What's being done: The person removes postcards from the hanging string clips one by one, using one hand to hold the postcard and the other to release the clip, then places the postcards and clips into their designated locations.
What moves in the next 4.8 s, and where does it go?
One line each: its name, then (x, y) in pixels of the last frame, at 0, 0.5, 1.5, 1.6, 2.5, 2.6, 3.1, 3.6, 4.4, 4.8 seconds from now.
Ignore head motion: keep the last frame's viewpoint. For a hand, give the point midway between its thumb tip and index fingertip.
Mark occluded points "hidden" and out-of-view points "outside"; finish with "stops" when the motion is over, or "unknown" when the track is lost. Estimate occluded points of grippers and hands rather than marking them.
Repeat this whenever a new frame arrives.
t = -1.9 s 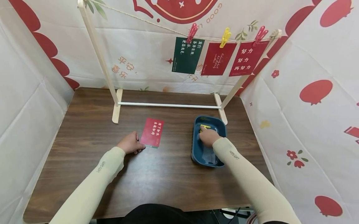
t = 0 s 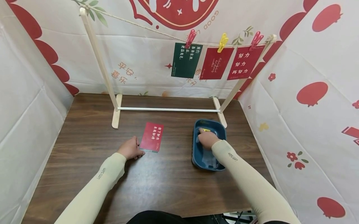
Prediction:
left hand: (147, 150) (147, 150) (147, 150) (147, 150) (147, 149) (147, 149) (147, 149) (147, 148) (152, 129) (160, 116)
right hand: (207, 141) (207, 141) (207, 141) (207, 141) (206, 139) (206, 139) (207, 140) (207, 141) (205, 118) (208, 81)

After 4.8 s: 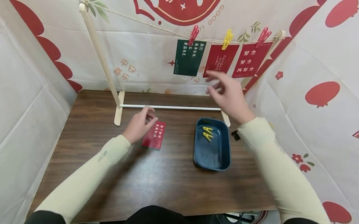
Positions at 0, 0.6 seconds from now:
left hand: (162, 115) (184, 70)
right hand: (211, 79) (197, 23)

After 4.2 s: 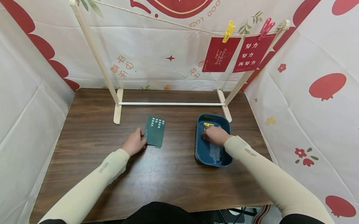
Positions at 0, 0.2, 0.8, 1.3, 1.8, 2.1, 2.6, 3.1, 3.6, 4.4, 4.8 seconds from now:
red postcard with cursive script: (221, 55) (221, 55) (221, 55) (221, 55) (221, 55) (221, 55) (221, 55) (218, 58) (215, 66) (196, 74) (183, 84)
yellow clothespin: (229, 32) (229, 32) (229, 32) (229, 32) (229, 32) (229, 32) (229, 32) (228, 33) (228, 32) (235, 37) (236, 62)
left hand: (150, 137) (150, 138) (149, 140) (150, 138) (166, 132) (176, 112) (201, 82) (211, 71) (205, 82) (188, 90) (178, 100)
right hand: (210, 139) (210, 140) (212, 142) (209, 137) (215, 126) (226, 103) (240, 42) (232, 25) (236, 19) (235, 34) (241, 61)

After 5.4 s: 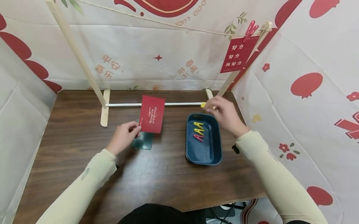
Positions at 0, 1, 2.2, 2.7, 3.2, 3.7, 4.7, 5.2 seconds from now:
red postcard with cursive script: (152, 114) (144, 135) (145, 137) stops
yellow clothespin: (204, 105) (194, 143) hidden hidden hidden hidden hidden hidden
left hand: (147, 129) (137, 143) (142, 152) (142, 151) (142, 151) (142, 152) stops
right hand: (210, 109) (200, 148) (197, 144) (198, 146) stops

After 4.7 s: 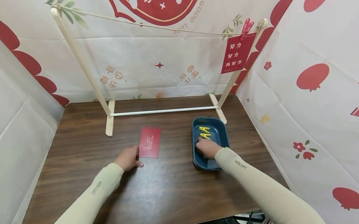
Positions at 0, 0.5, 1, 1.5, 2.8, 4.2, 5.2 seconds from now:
left hand: (148, 160) (147, 160) (147, 160) (147, 160) (147, 161) (146, 161) (154, 140)
right hand: (207, 153) (206, 153) (206, 152) (206, 152) (205, 151) (206, 150) (211, 137)

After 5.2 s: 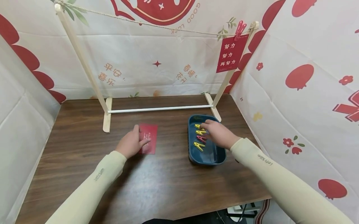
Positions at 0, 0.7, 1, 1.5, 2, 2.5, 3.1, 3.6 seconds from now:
left hand: (151, 136) (169, 121) (173, 114) (174, 104) (185, 95) (196, 90) (213, 82) (219, 75)
right hand: (207, 133) (210, 124) (215, 114) (220, 100) (230, 81) (242, 71) (260, 41) (255, 19)

